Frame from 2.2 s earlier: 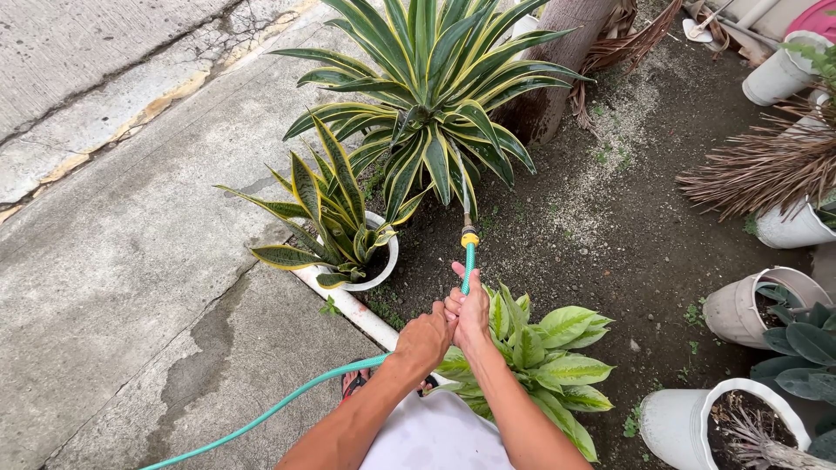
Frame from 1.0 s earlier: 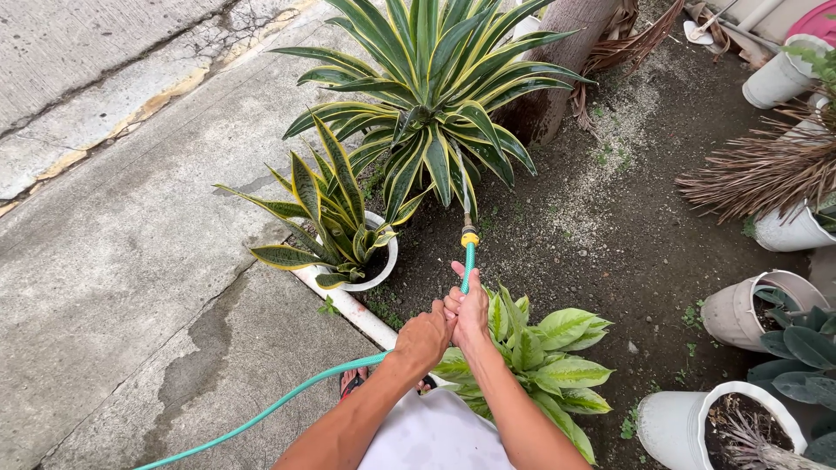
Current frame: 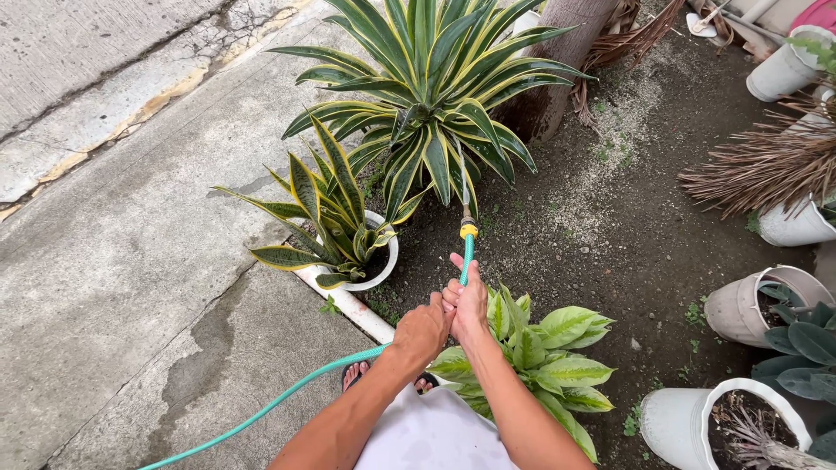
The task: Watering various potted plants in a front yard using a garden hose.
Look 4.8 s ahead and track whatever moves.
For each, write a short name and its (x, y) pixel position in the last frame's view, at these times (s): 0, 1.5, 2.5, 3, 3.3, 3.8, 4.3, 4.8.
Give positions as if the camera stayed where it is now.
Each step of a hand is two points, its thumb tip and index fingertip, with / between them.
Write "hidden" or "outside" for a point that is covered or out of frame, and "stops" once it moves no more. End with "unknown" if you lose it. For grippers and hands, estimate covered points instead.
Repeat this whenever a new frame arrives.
green garden hose with yellow nozzle connector: (469, 251) (452, 243) (458, 254) (457, 251) (456, 251) (455, 250) (465, 241) (456, 232)
left hand: (453, 310)/(436, 311) (432, 208)/(434, 216) (459, 200)/(459, 215) (454, 193)/(460, 207) (453, 195)/(460, 206) (454, 191)/(466, 203) (444, 199)/(462, 219) (422, 195)/(439, 210)
right hand: (476, 263)/(453, 256) (461, 257)/(436, 258) (467, 270)/(441, 270) (466, 267)/(439, 269) (465, 267)/(438, 269) (466, 266)/(439, 268) (475, 256)/(448, 254) (466, 248)/(439, 245)

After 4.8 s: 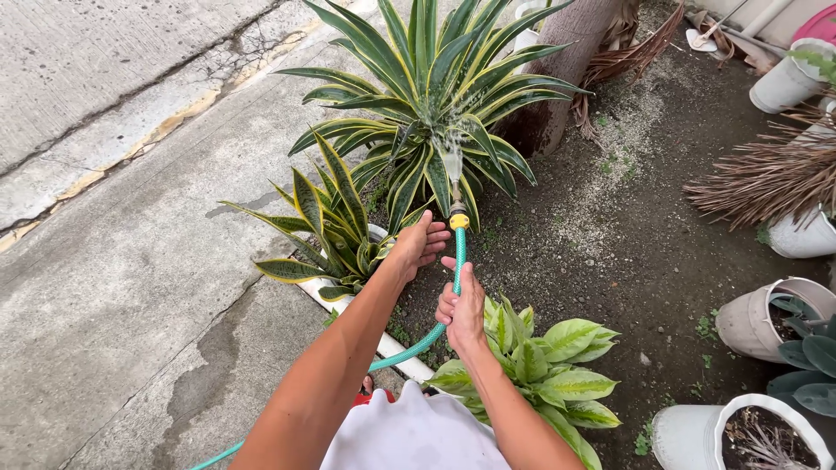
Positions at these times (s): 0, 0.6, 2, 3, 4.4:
green garden hose with yellow nozzle connector: (461, 248) (458, 254) (456, 256) (476, 253) (473, 265)
left hand: (428, 211)/(445, 226) (454, 194)/(471, 203) (438, 193)/(453, 212) (424, 205)/(442, 218) (463, 259)/(470, 276)
right hand: (471, 264)/(444, 261) (466, 272)/(439, 270) (468, 272)/(443, 270) (482, 271)/(459, 264) (483, 278)/(462, 284)

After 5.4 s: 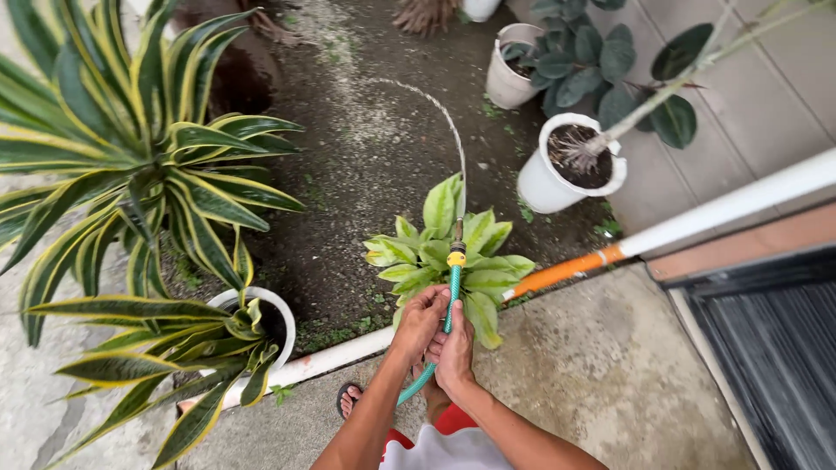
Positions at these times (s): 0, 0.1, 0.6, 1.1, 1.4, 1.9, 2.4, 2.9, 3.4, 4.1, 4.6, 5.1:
green garden hose with yellow nozzle connector: (455, 282) (482, 292) (567, 326) (596, 313) (599, 311) (595, 312) (595, 310) (596, 311) (585, 305) stops
left hand: (446, 291)/(454, 291) (472, 299)/(478, 302) (555, 331)/(556, 330) (585, 322)/(585, 319) (588, 319)/(587, 316) (587, 319)/(587, 318) (586, 320)/(587, 318) (587, 319)/(589, 318) (575, 312)/(577, 313) stops
right hand: (461, 301)/(446, 321) (485, 311)/(468, 330) (566, 345)/(544, 349) (598, 333)/(575, 344) (603, 330)/(577, 336) (597, 333)/(570, 343) (597, 333)/(571, 343) (597, 334)/(570, 344) (589, 324)/(566, 341) stops

